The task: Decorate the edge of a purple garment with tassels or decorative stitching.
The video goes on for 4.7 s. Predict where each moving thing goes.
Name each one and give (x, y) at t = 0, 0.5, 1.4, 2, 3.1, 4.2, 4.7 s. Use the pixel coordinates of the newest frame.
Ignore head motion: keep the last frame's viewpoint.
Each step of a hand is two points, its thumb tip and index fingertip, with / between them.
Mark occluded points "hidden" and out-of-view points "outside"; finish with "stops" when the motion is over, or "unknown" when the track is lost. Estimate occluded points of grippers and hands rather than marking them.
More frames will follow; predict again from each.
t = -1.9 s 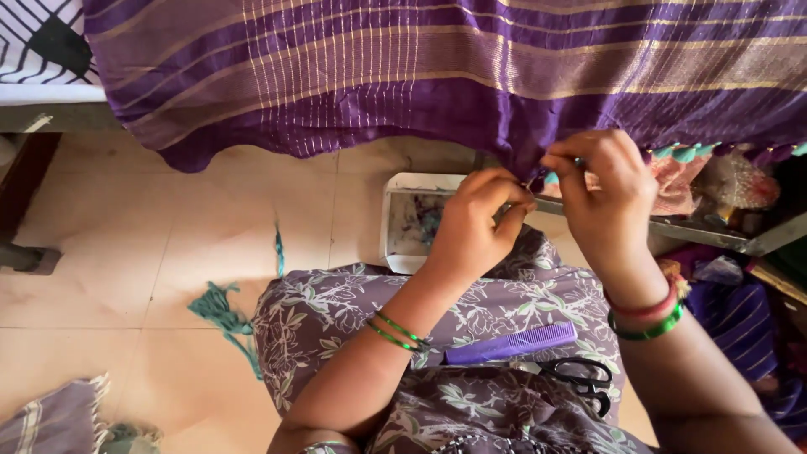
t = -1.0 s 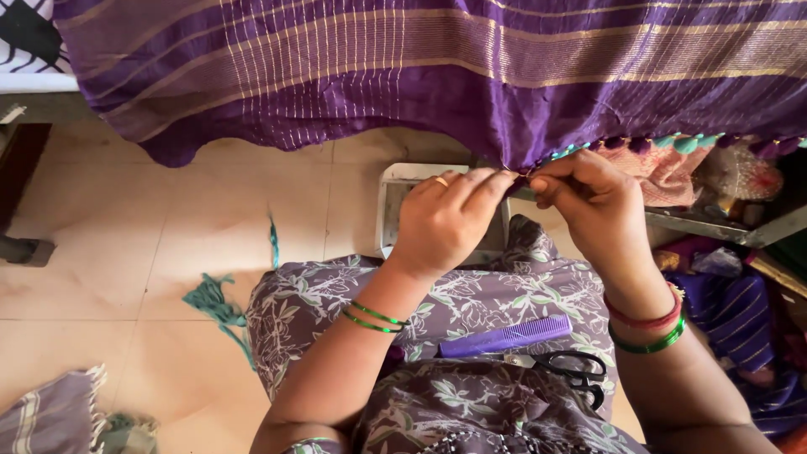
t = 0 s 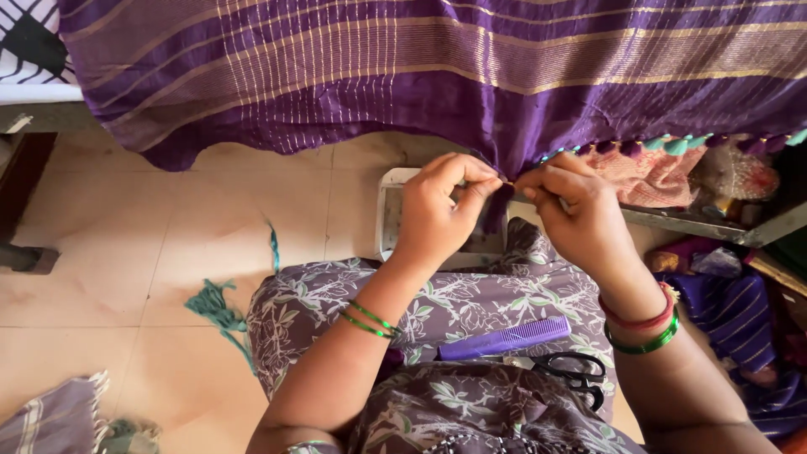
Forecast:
black-handled scissors: (546, 367) (546, 367) (546, 367) (546, 367) (538, 378) (584, 260) (604, 251)
thin gold thread: (508, 183) (515, 186) (525, 179) (533, 174) (499, 173) (474, 156) hidden
left hand: (495, 177)/(486, 176) (510, 198)/(505, 197) (503, 184)/(493, 179) (523, 177)/(514, 174) (495, 192)/(489, 189) (461, 164)/(457, 168) (463, 137)/(456, 126)
right hand: (531, 192)/(521, 185) (523, 212)/(522, 197) (522, 182)/(512, 168) (558, 175)/(562, 172) (543, 360)/(530, 351) (614, 304)/(599, 303) (605, 297)/(615, 285)

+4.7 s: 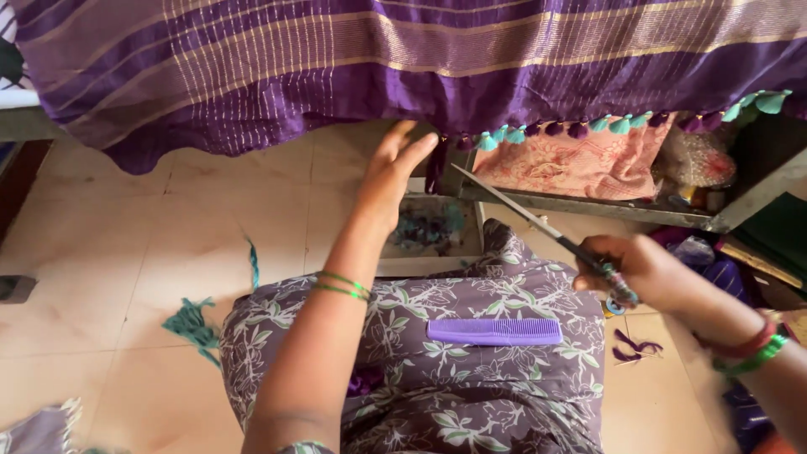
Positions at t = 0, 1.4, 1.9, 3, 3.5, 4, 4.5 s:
black-handled scissors: (562, 241) (538, 185) (541, 203) (521, 361) stops
purple thread bundle: (435, 168) (442, 207) (433, 215) (485, 237) (456, 237) (459, 246) (526, 228)
long sewing needle: hidden hidden hidden (495, 237) (504, 233) (514, 229) (528, 223)
left hand: (426, 141)/(420, 131) (448, 175)/(457, 175) (436, 180)/(444, 178) (428, 222)/(414, 206) (475, 258)/(473, 254) (499, 276)/(487, 237) (448, 214)/(436, 200)
right hand: (572, 287)/(582, 275) (568, 235)/(580, 199) (563, 256)/(580, 229) (503, 256)/(498, 224) (482, 238)/(488, 231) (490, 244)/(494, 239) (557, 199)/(554, 195)

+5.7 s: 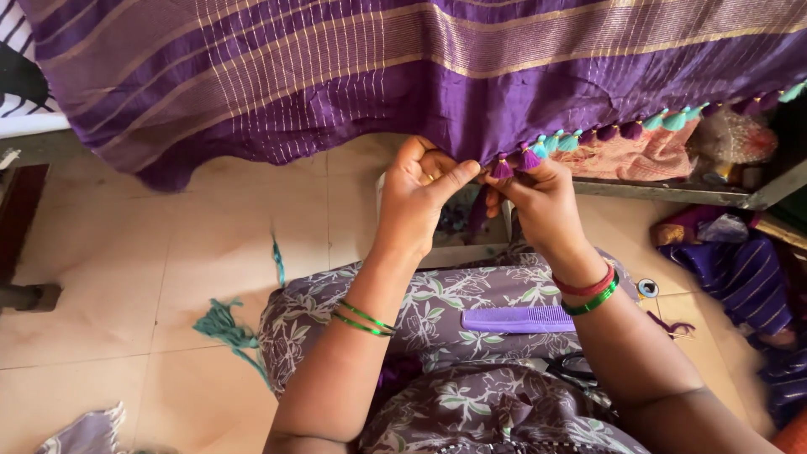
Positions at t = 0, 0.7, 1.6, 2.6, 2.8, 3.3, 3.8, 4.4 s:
purple thread bundle: (479, 211) (481, 207) (469, 211) (475, 218) (476, 210) (480, 184) (480, 180) (578, 112)
long sewing needle: hidden hidden hidden (508, 141) (510, 138) (526, 134) (545, 128) (716, 66)
left hand: (472, 166)/(454, 153) (481, 167)/(465, 150) (482, 165)/(463, 159) (493, 157)/(500, 178) (494, 158)/(492, 180) (484, 145)/(493, 167) (487, 142)/(499, 160) (495, 166)/(495, 168)
right hand: (492, 176)/(489, 174) (495, 178)/(493, 177) (494, 175)/(494, 176) (516, 177)/(516, 167) (558, 138)/(567, 130) (501, 154)/(506, 152) (545, 115)/(557, 119) (707, 61)/(714, 69)

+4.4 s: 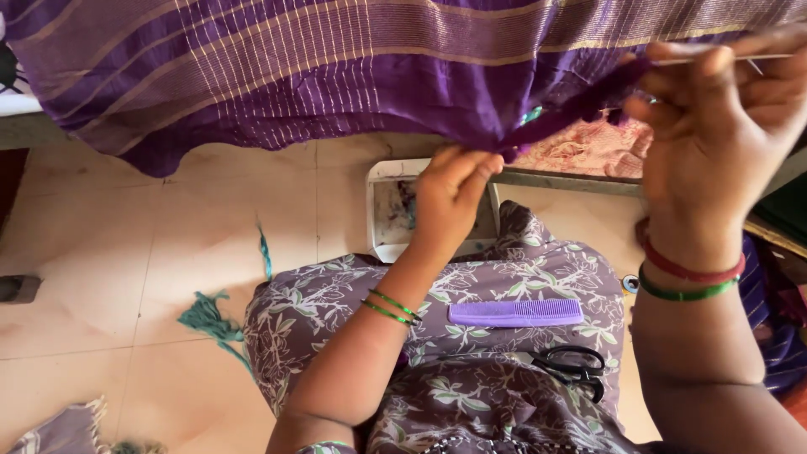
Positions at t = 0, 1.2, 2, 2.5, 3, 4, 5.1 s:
purple thread bundle: (580, 105) (470, 222) (473, 189) (445, 196) (458, 189) (517, 124) (471, 181)
long sewing needle: (721, 59) (483, 157) (469, 152) (482, 151) (499, 150) (633, 58) (463, 271)
left hand: (494, 159)/(494, 162) (456, 143)/(460, 152) (466, 156)/(462, 158) (443, 148)/(451, 167) (467, 155)/(466, 181) (467, 150)/(474, 166) (467, 178)/(479, 180)
right hand: (713, 54)/(719, 63) (492, 173)/(490, 169) (478, 164)/(479, 159) (517, 179)/(518, 168) (500, 146)/(506, 141) (622, 48)/(638, 59) (493, 154)/(473, 162)

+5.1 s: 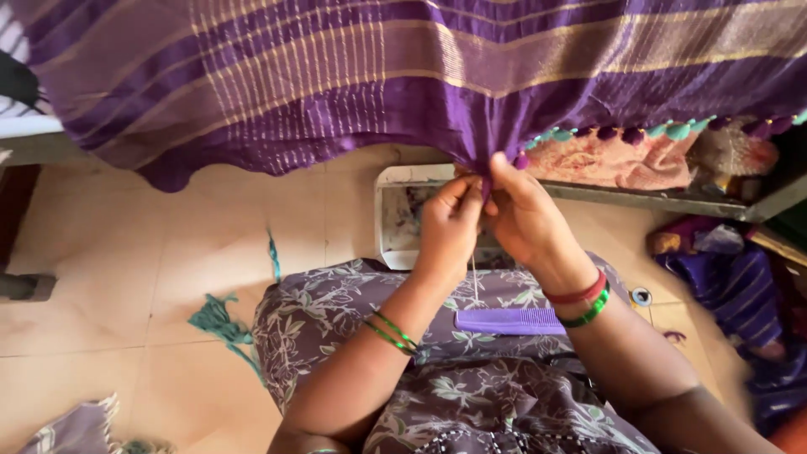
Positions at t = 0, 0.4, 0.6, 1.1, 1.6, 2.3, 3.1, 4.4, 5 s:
purple comb: (518, 322) (518, 322) (518, 322) (528, 321) (602, 206) (575, 184) (579, 163) (510, 343) (510, 343)
purple thread bundle: (485, 188) (490, 187) (495, 200) (479, 187) (472, 184) (471, 200) (477, 204) (475, 199) (493, 183)
left hand: (482, 185)/(493, 187) (487, 164)/(484, 173) (490, 163)/(492, 172) (487, 152)/(497, 155) (488, 154)/(501, 166) (484, 159)/(492, 169) (483, 158)/(490, 169) (476, 203)/(481, 201) (491, 179)/(491, 178)
right hand: (508, 162)/(487, 169) (498, 183)/(486, 188) (508, 208)/(496, 204) (494, 325)/(479, 302) (541, 228)/(507, 216) (517, 197)/(483, 182) (512, 198)/(487, 193) (486, 168)/(475, 178) (504, 169)/(500, 152)

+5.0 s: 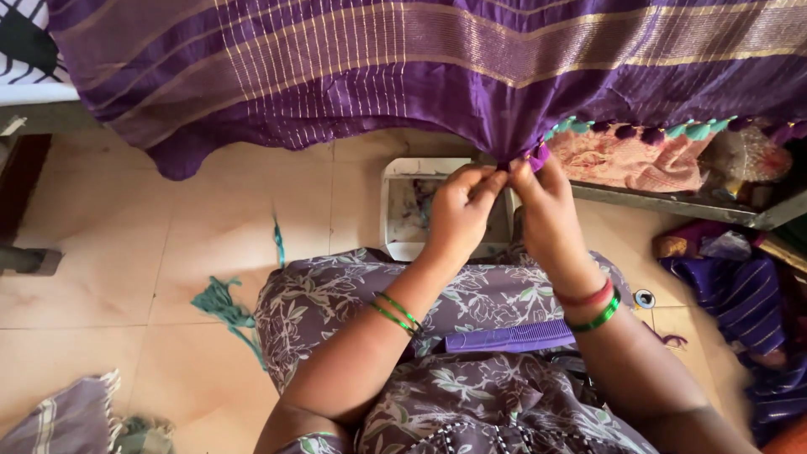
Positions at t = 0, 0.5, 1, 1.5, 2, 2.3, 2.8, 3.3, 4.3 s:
purple thread bundle: (503, 179) (497, 197) (496, 188) (513, 188) (488, 196) (500, 192) (504, 193) (495, 184) (497, 192)
thin gold thread: hidden hidden hidden hidden hidden hidden (530, 141) (504, 208) (488, 237)
left hand: (501, 175)/(501, 175) (501, 172)/(502, 172) (502, 189)/(493, 179) (509, 173)/(517, 180) (502, 173)/(506, 169) (500, 171)/(503, 171) (506, 172)/(511, 176) (482, 163)/(492, 164) (493, 166)/(503, 171)
right hand: (516, 166)/(511, 148) (505, 179)/(494, 177) (509, 164)/(497, 162) (514, 196)/(506, 201) outside/(740, 15) outside (520, 217)/(515, 213) (747, 221)/(733, 210) (504, 237)/(511, 192)

